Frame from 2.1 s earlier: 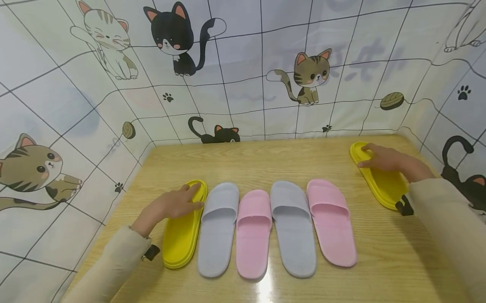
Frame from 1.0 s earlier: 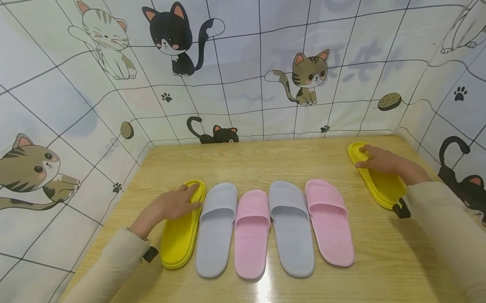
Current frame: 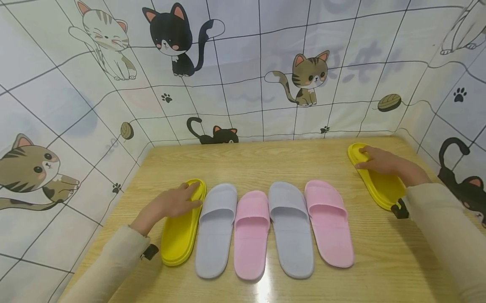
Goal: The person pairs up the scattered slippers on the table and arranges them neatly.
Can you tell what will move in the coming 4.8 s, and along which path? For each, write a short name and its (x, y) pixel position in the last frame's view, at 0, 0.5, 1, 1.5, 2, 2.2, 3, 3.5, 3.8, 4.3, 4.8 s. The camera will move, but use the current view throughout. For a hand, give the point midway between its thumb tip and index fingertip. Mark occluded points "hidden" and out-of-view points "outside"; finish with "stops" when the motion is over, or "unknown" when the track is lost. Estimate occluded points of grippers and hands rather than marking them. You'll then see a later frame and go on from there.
yellow slipper: (183, 223) (184, 219) (185, 217) (186, 217) (186, 218) (186, 217) (189, 209) (191, 203) (192, 199) (194, 195) (195, 193)
left hand: (203, 192) (203, 189) (204, 187) (203, 189) (200, 193) (201, 193) (204, 186) (206, 181) (207, 177) (209, 174) (210, 173)

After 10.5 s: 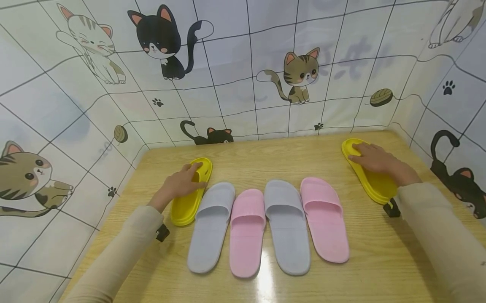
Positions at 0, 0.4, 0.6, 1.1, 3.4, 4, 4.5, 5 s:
yellow slipper: (191, 192) (191, 192) (192, 191) (194, 185) (209, 169) (221, 165) (229, 165) (233, 165)
yellow slipper: (371, 171) (371, 170) (370, 169) (365, 162) hidden (362, 156) stops
gray slipper: (211, 227) (211, 227) (211, 227) (211, 227) (212, 221) (218, 217) (223, 218) (225, 219)
left hand: (207, 173) (207, 173) (207, 172) (210, 167) (217, 162) (229, 160) (238, 159) (242, 159)

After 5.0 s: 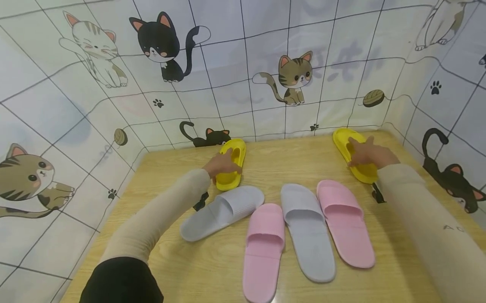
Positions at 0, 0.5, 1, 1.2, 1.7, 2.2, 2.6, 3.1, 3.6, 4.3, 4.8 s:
yellow slipper: (231, 165) (231, 164) (232, 164) (231, 165) (232, 164) (237, 164) (257, 163) (272, 162) (281, 161) (301, 160) (318, 159)
left hand: (240, 159) (240, 158) (240, 158) (240, 158) (240, 158) (247, 157) (267, 156) (283, 155) (289, 155) (302, 156) (318, 159)

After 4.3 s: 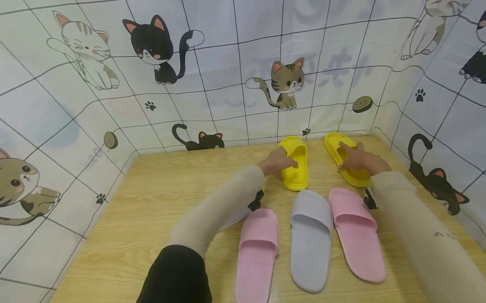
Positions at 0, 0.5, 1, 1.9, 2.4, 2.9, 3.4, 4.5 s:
yellow slipper: (294, 163) (310, 162) (312, 162) (322, 162) stops
gray slipper: (232, 221) (232, 221) (232, 221) (232, 221) (232, 221) (232, 221) (232, 221) (210, 202)
gray slipper: (311, 240) (311, 240) (311, 240) (311, 240) (311, 240) (311, 240) (311, 240) (297, 217)
left hand: (294, 160) (310, 162) (317, 174) (322, 167) (264, 147) (236, 183) (237, 206) (236, 207)
right hand: (344, 155) (345, 153) (346, 153) (347, 151) (346, 152) (340, 182) (318, 196) (303, 200)

